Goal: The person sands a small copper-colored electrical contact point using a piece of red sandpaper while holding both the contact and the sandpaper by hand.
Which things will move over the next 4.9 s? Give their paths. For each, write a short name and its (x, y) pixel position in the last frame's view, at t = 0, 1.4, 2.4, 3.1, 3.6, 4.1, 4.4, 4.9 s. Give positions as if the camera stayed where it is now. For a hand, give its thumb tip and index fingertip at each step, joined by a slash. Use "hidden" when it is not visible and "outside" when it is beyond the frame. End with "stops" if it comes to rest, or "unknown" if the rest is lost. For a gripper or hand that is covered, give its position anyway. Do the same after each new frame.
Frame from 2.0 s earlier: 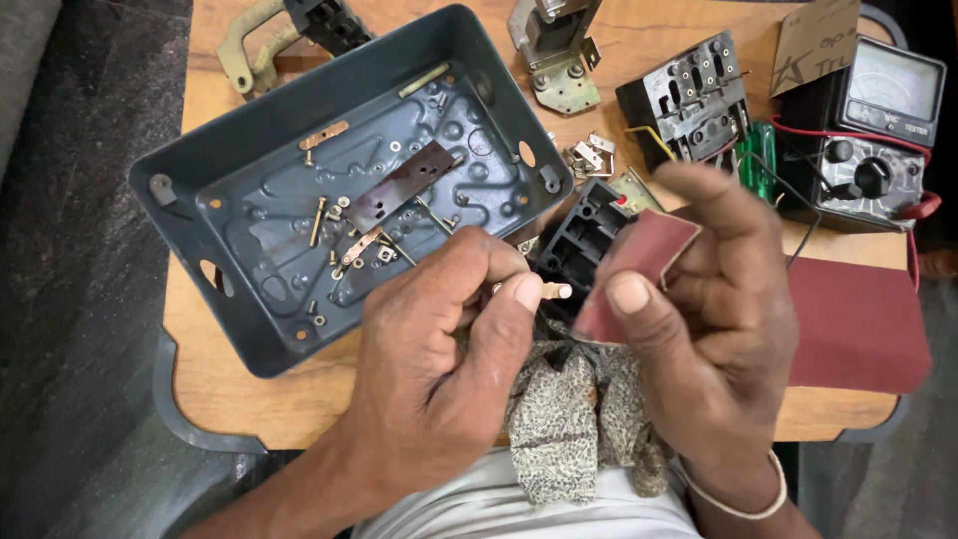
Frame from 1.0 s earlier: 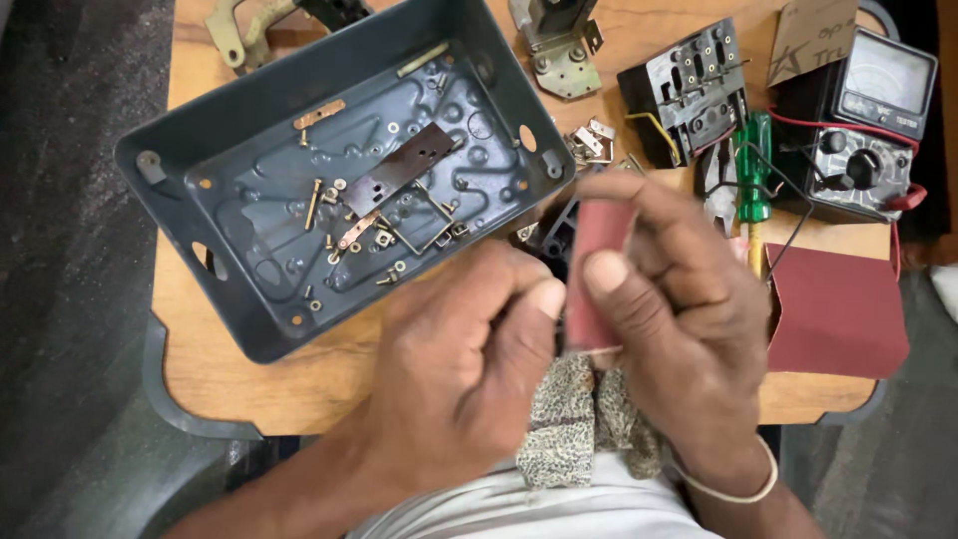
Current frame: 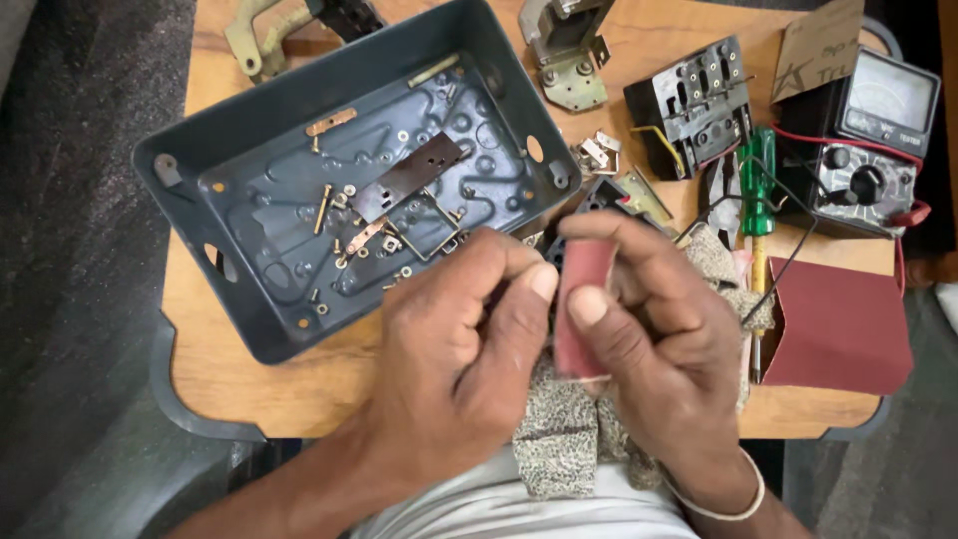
small folded piece of red sandpaper: (584, 307) (579, 299) (607, 268) (578, 301) (601, 272) (605, 265) (609, 262) (577, 287)
left hand: (543, 276)/(539, 295) (538, 263)/(537, 284) (557, 293)/(551, 305) (539, 266)/(537, 284) (555, 275)/(548, 297) (557, 279)/(550, 296) (560, 276)/(557, 298) (551, 247)/(543, 266)
right hand: (587, 279)/(585, 202) (588, 273)/(584, 200) (593, 270)/(594, 193) (585, 276)/(583, 199) (599, 260)/(608, 182) (588, 263)/(589, 190) (586, 267)/(590, 187) (566, 282)/(570, 214)

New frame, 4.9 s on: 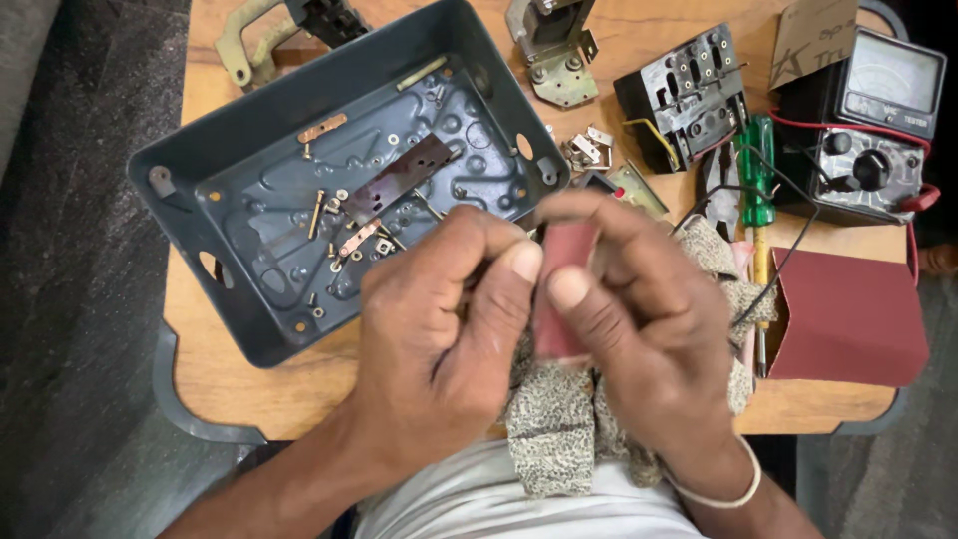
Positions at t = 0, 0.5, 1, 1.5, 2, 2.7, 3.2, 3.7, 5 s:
small folded piece of red sandpaper: (564, 289) (566, 294) (602, 265) (606, 258) (567, 299) (595, 301) (604, 282) (604, 285) (659, 324)
left hand: (532, 251)/(527, 270) (533, 254)/(529, 272) (548, 284)/(543, 305) (558, 285)/(552, 303) (529, 266)/(531, 290) (549, 295)/(550, 309) (557, 284)/(557, 298) (557, 289)/(559, 302) (558, 296)/(549, 320)
right hand: (554, 285)/(556, 219) (573, 269)/(575, 193) (602, 239)/(606, 162) (583, 248)/(584, 172) (562, 292)/(558, 221) (601, 274)/(600, 195) (607, 264)/(605, 191) (609, 274)/(605, 201) (699, 299)/(670, 264)

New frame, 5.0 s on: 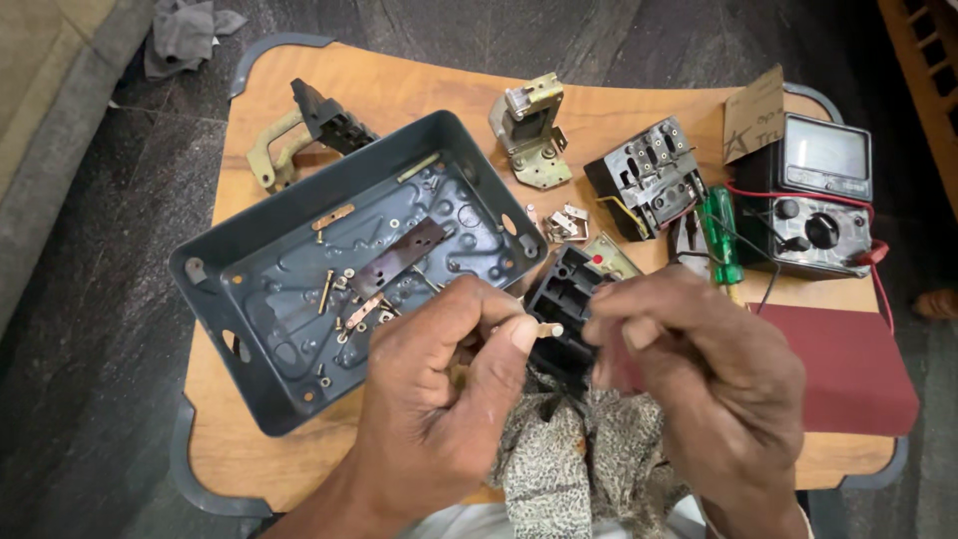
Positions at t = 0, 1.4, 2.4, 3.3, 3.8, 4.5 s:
small folded piece of red sandpaper: (618, 353) (605, 331) (561, 348) (565, 332) (560, 344) (591, 320)
left hand: (526, 330)/(521, 351) (530, 333)/(537, 336) (529, 323)/(535, 325) (531, 311)/(543, 318) (520, 316)/(536, 327) (546, 341)/(553, 352)
right hand: (652, 330)/(622, 301) (600, 332)/(617, 258) (570, 321)/(580, 276) (558, 316)/(564, 275) (564, 318)/(567, 276) (585, 307)/(595, 268)

